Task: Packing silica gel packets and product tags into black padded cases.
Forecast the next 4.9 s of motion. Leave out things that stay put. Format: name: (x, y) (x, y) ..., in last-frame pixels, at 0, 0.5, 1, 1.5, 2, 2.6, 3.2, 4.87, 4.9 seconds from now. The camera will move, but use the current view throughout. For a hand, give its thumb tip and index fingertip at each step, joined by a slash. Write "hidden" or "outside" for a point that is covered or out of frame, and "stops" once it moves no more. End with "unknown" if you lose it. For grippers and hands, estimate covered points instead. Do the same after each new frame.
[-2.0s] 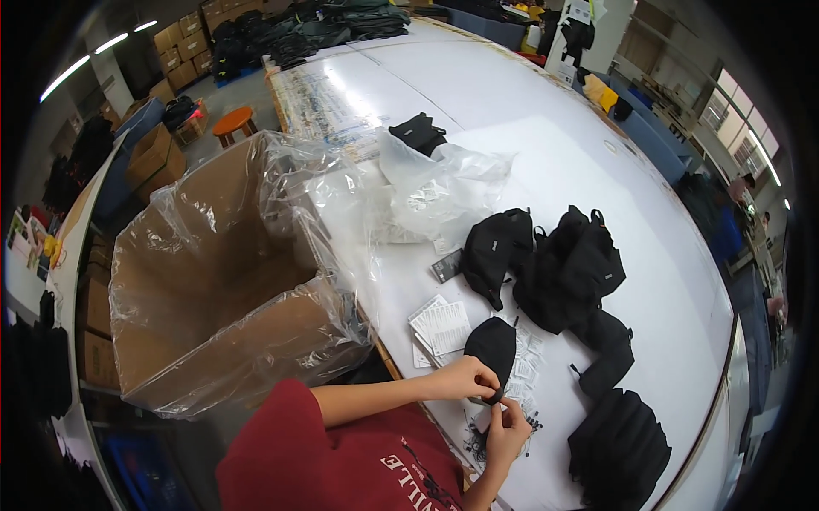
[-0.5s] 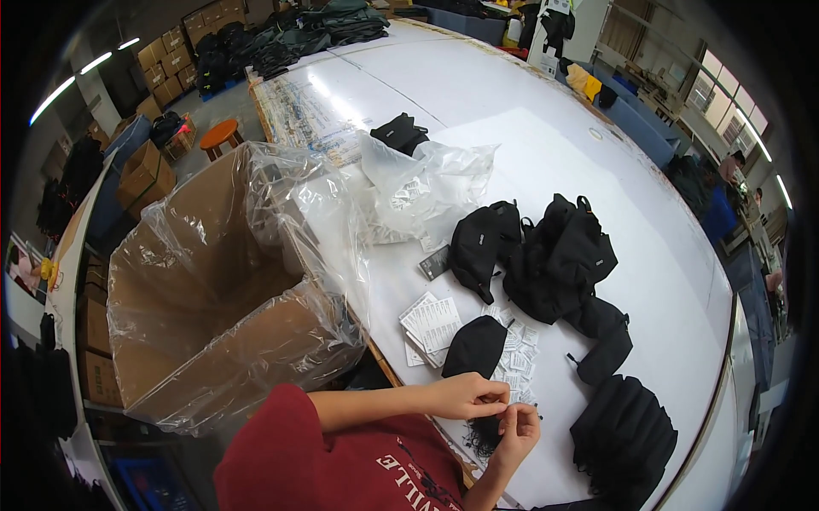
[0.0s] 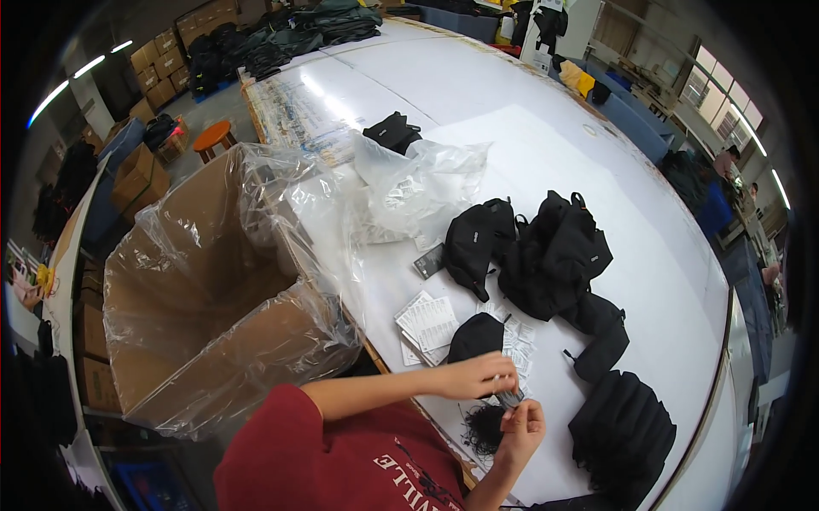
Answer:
black padded case: (476, 340) (505, 358) (503, 365) (503, 364) (508, 380) (486, 428) (458, 469) (460, 475) (462, 474)
black and white product tag: (509, 397) (560, 385) (551, 389) (551, 391) (539, 391) hidden hidden hidden hidden
left hand: (507, 391)/(508, 391) (498, 355)/(513, 351) (482, 360)/(490, 351) (483, 359)/(488, 353) (498, 381)/(502, 374) (489, 420)/(502, 413) (471, 453)/(479, 450) (473, 462)/(480, 457) (473, 461)/(480, 456)
right hand: (524, 403)/(518, 406) (564, 419)/(561, 423) (565, 422)/(563, 426) (558, 427)/(556, 429) (533, 411)/(537, 408) (515, 448)/(513, 446) (486, 456)/(493, 453) (492, 469)/(490, 465) (491, 468)/(489, 464)

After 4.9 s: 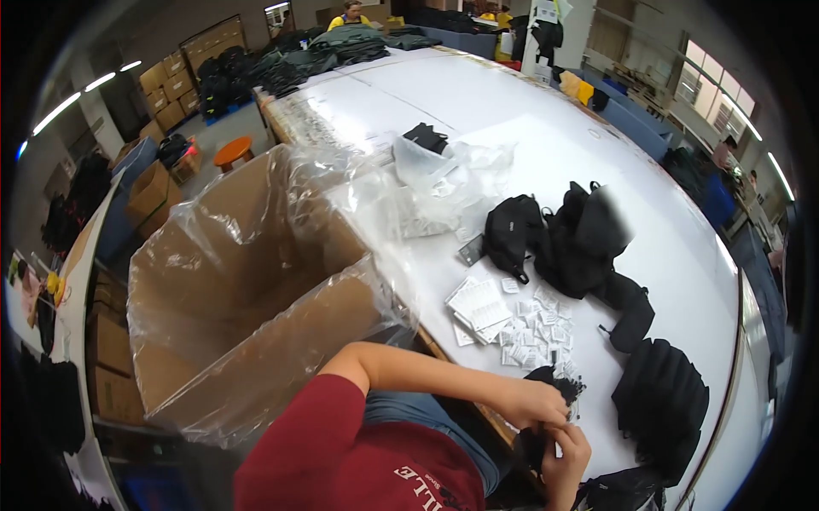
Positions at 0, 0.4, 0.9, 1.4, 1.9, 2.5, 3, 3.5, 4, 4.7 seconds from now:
black padded case: (537, 432) (520, 410) (515, 365) (499, 368) (498, 441) (502, 439) (504, 436) (506, 426) (494, 437) (488, 418)
black and white product tag: hidden hidden (571, 416) (596, 399) (589, 397) (602, 405) (597, 403) (588, 400) hidden hidden
left hand: (534, 432)/(543, 424) (511, 410)/(520, 400) (498, 364)/(492, 348) (481, 369)/(476, 355) (476, 451)/(477, 438) (478, 450)/(477, 437) (480, 448)/(480, 435) (484, 427)/(483, 418) (481, 438)/(488, 430) (515, 288)/(511, 277)
right hand: (553, 437)/(551, 431) (541, 413)/(545, 395) (542, 426)/(545, 418) (588, 401)/(583, 404) (594, 396)/(585, 400) (603, 405)/(592, 411) (608, 402)/(597, 400) (594, 403)/(584, 416) (498, 442)/(499, 443) (504, 442)/(511, 433)

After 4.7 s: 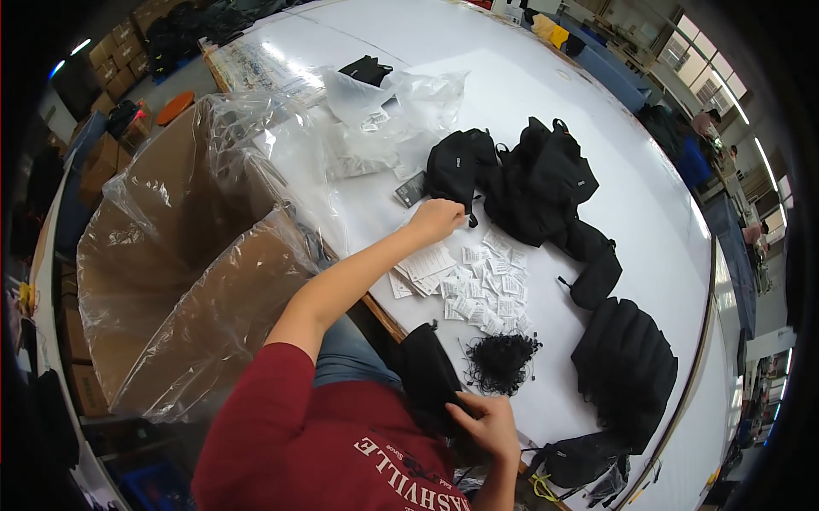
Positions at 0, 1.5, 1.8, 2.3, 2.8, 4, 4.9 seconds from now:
black padded case: (431, 379) (471, 284) (461, 281) (457, 282) (459, 303) (440, 350) (409, 369)
left hand: (462, 230)/(458, 218) (471, 304)/(481, 283) (464, 296)/(475, 283) (457, 284)/(466, 275) (463, 300)/(470, 283) (462, 327)/(473, 325) (469, 315)/(462, 336)
right hand: (450, 407)/(458, 395) (487, 327)/(492, 294) (477, 326)/(479, 296) (476, 321)/(480, 295) (503, 329)/(508, 319) (501, 342)/(505, 337) (457, 353)/(463, 346)

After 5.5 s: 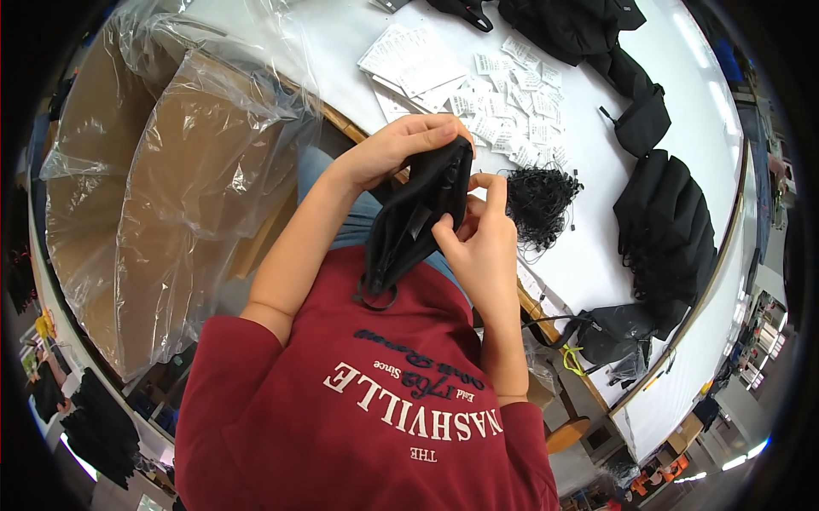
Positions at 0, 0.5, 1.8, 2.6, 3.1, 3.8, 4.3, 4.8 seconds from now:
black padded case: (420, 215) (426, 213) (428, 156) (449, 138) (458, 173) (464, 221) (416, 274) (424, 268)
left hand: (456, 121)/(463, 149) (471, 133)/(473, 152) (461, 49)/(469, 75) (424, 42)/(441, 57) (408, 169)/(411, 111) (399, 199)/(402, 185) (388, 269)/(381, 243) (387, 253)/(381, 239)
right hand: (445, 216)/(469, 190) (480, 179)/(488, 163) (426, 263)/(424, 254) (442, 251)/(484, 180) (549, 210)/(514, 193) (503, 274)/(514, 254) (459, 298)/(471, 283) (462, 288)/(476, 283)

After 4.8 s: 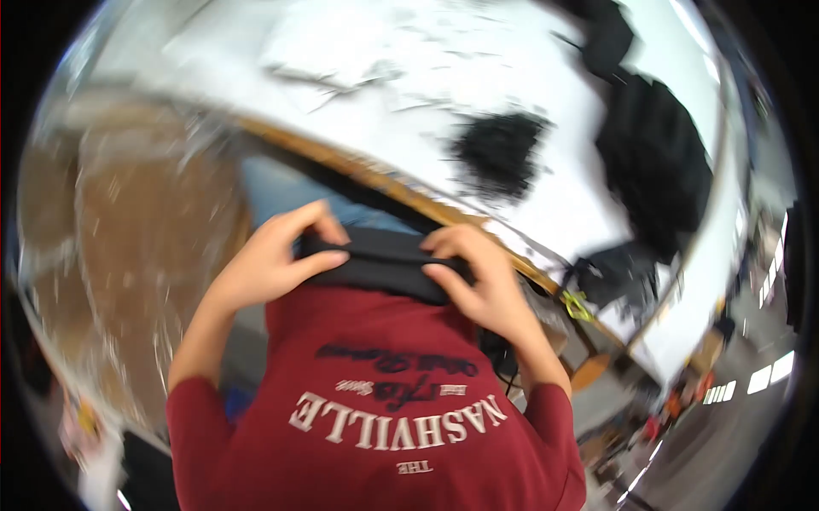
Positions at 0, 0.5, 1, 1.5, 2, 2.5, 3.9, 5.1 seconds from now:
black padded case: (386, 264) (717, 269) (692, 220) (696, 243) (720, 256) stops
black and white product tag: (320, 45) (320, 45) (320, 45) (320, 45) (320, 45) (320, 45) (371, 101) (424, 186)
black tag string: hidden hidden hidden hidden (543, 171) (581, 190) (579, 181) (487, 172)
left hand: (343, 258)/(334, 243) (327, 212)/(328, 210) (286, 172)/(293, 175) (293, 167)/(300, 171) (293, 171)/(302, 175) (272, 53)/(248, 38) (397, 133)/(379, 88) (450, 188)/(469, 167)
right hand: (435, 275)/(450, 266) (711, 309)/(707, 307) (698, 224)/(690, 226) (710, 236)/(710, 242) (543, 176)/(555, 176) (582, 203)/(591, 195) (571, 183)/(576, 180) (495, 174)/(502, 173)

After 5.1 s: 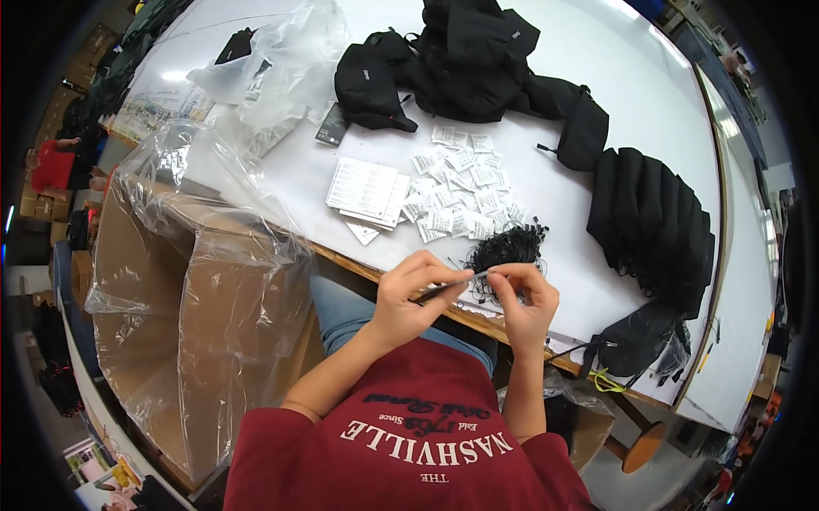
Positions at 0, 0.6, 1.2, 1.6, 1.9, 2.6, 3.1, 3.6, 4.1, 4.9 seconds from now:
black padded case: (370, 87) (370, 87) (370, 87) (370, 87) (370, 87) (420, 165) (447, 187) (439, 204) (433, 207) (430, 216)
black and white product tag: (442, 289) (446, 276) (419, 313) (429, 311) (454, 297) (462, 307) (470, 325) (465, 298) (457, 289) (440, 271)
black tag string: (484, 273) (474, 265) (440, 287) (452, 282) (460, 265) (475, 299) (482, 316) (477, 288) (422, 270) (435, 282)
left hand: (459, 288)/(467, 271) (444, 283)/(459, 264) (431, 281)/(431, 285) (450, 289)/(447, 289) (449, 210)/(447, 201) (386, 100)/(396, 84) (446, 131)/(455, 119) (404, 253)/(427, 245) (405, 270)/(403, 260) (427, 281)/(425, 279)
right hand: (489, 273)/(495, 272) (475, 271)/(480, 268) (443, 293)/(448, 285) (453, 283)/(457, 290) (464, 281)/(465, 284) (478, 307)/(482, 312) (482, 327)/(487, 331) (478, 294)/(481, 298) (428, 277)/(432, 272) (456, 281)/(456, 269)

